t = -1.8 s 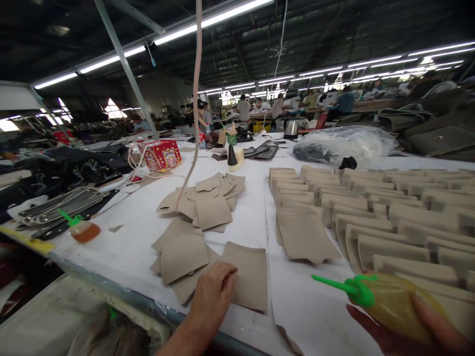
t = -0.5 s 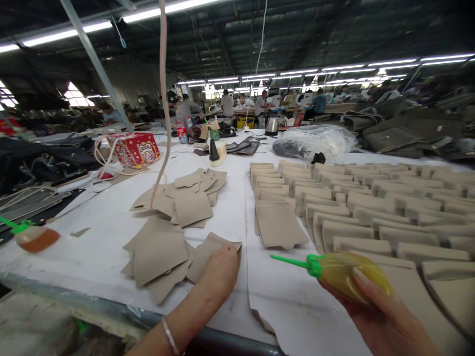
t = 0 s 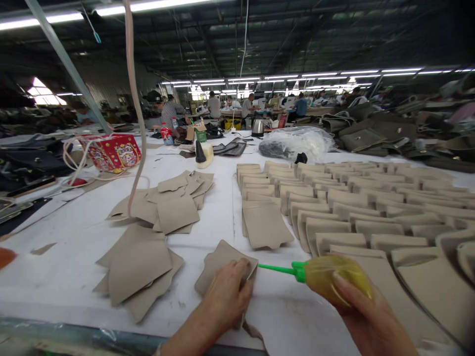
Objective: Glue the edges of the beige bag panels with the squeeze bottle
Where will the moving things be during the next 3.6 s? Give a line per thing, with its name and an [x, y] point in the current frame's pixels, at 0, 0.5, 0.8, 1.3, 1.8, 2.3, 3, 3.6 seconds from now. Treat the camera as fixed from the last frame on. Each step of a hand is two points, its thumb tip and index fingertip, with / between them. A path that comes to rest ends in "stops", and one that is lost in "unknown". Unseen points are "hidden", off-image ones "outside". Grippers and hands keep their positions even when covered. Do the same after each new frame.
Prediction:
glue squeeze bottle with green nozzle: [332, 278] [309, 280] [304, 282] [308, 277] [309, 280] [305, 294] [306, 302] [302, 307]
left hand: [246, 282]/[253, 269] [244, 277]/[259, 271] [244, 279]/[258, 276] [244, 282]/[256, 280] [246, 281]/[257, 279] [245, 278]/[259, 269] [245, 278]/[257, 263] [245, 278]/[257, 263]
right hand: [337, 275]/[330, 258] [300, 282]/[309, 257] [296, 285]/[303, 261] [299, 278]/[307, 257] [301, 280]/[308, 258] [301, 290]/[304, 267] [300, 308]/[304, 280] [297, 310]/[301, 280]

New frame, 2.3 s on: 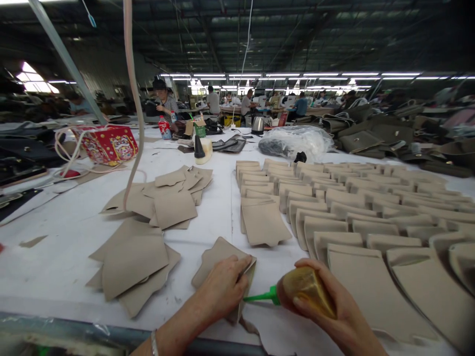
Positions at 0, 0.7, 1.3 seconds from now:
glue squeeze bottle with green nozzle: [303, 291] [303, 300] [299, 304]
right hand: [298, 288]/[301, 264] [298, 305]/[301, 277] [295, 307]/[298, 278]

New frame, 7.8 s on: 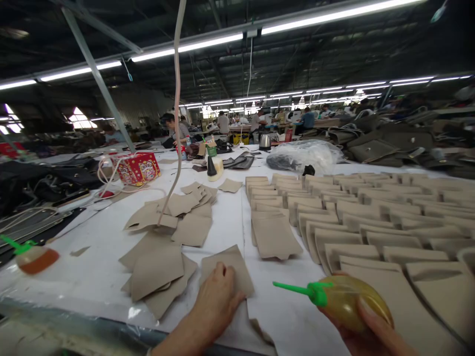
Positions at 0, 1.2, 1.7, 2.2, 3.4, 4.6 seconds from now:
glue squeeze bottle with green nozzle: [349, 302] hidden hidden [347, 294] [311, 281] [308, 290]
beige bag panel: [226, 274] [224, 278] [222, 278] [238, 282] [236, 276] [236, 278]
left hand: [240, 294]/[236, 277] [246, 291]/[241, 272] [250, 295]/[243, 273] [252, 289]/[265, 272] [255, 285]/[266, 272] [254, 283]/[262, 273]

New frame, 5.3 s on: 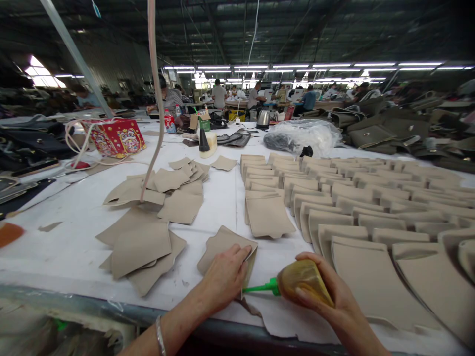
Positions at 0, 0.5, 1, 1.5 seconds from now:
glue squeeze bottle with green nozzle: [302, 283] [305, 273] [307, 269] [304, 282]
right hand: [299, 283]/[302, 259] [300, 273]/[306, 252] [301, 268]/[308, 248] [301, 279]/[304, 258]

